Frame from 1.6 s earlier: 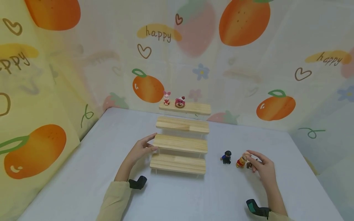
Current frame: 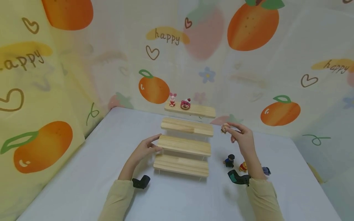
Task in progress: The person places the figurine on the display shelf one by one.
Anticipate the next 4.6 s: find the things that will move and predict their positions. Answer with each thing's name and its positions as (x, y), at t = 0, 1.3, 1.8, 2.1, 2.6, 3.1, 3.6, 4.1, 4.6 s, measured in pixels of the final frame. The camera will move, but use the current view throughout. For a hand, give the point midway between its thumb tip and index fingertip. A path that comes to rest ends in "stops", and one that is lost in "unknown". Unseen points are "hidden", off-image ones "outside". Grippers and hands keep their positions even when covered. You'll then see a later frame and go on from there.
small beige animal figurine: (225, 128) (202, 110) (200, 108) stops
right hand: (224, 125) (200, 106) (197, 103) (197, 102) (197, 102) (197, 102) (201, 105) (211, 113) (226, 118)

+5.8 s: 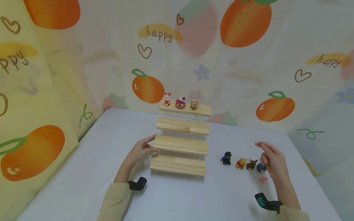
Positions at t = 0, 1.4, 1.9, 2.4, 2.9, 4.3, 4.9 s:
tiny pink figurine: (264, 179) (264, 179) (263, 179) (264, 179) (264, 178) (241, 144) (224, 128)
right hand: (256, 143) (264, 172) (261, 177) (260, 177) (259, 176) (238, 144) (221, 127)

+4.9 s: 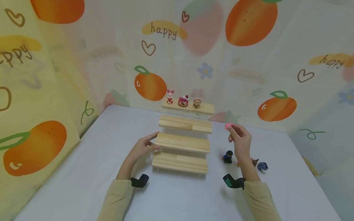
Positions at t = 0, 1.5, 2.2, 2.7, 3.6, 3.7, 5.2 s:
tiny pink figurine: (228, 126) (210, 105) stops
right hand: (224, 125) (207, 104) (206, 105) (207, 106) (207, 105) (208, 104) (226, 144)

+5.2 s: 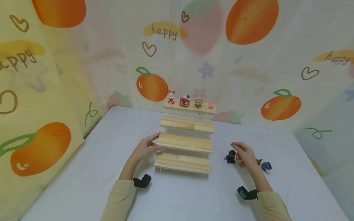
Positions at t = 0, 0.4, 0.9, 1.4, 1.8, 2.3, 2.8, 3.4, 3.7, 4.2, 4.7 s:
blue and black person figurine: (231, 157) (231, 157) (231, 157) (229, 155) (230, 152) (228, 147) (224, 140) (216, 135) (211, 134) (206, 129) (202, 127)
right hand: (228, 144) (227, 149) (228, 151) (227, 148) (227, 145) (226, 140) (222, 133) (214, 127) (210, 126) (205, 122) (200, 119)

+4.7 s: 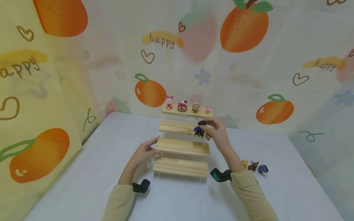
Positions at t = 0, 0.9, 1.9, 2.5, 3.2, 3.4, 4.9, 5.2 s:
blue and black person figurine: (199, 129) (198, 126) (187, 125) (177, 124) (168, 123) stops
right hand: (198, 123) (196, 120) (184, 119) (175, 118) (165, 117) (164, 117) (166, 118) (176, 124)

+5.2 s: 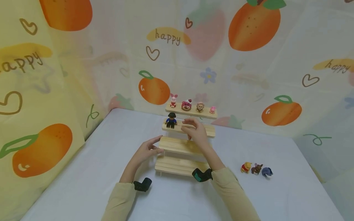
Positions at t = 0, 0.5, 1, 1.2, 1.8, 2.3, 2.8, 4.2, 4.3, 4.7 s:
Winnie the Pooh figurine: (246, 167) (246, 167) (246, 167) (246, 167) (246, 167) (246, 168) (246, 168) (242, 158) (240, 157) (233, 148)
right hand: (180, 123) (201, 128) (234, 135) (241, 142) (243, 156) (244, 165) (243, 165) (239, 154) (237, 152) (232, 143)

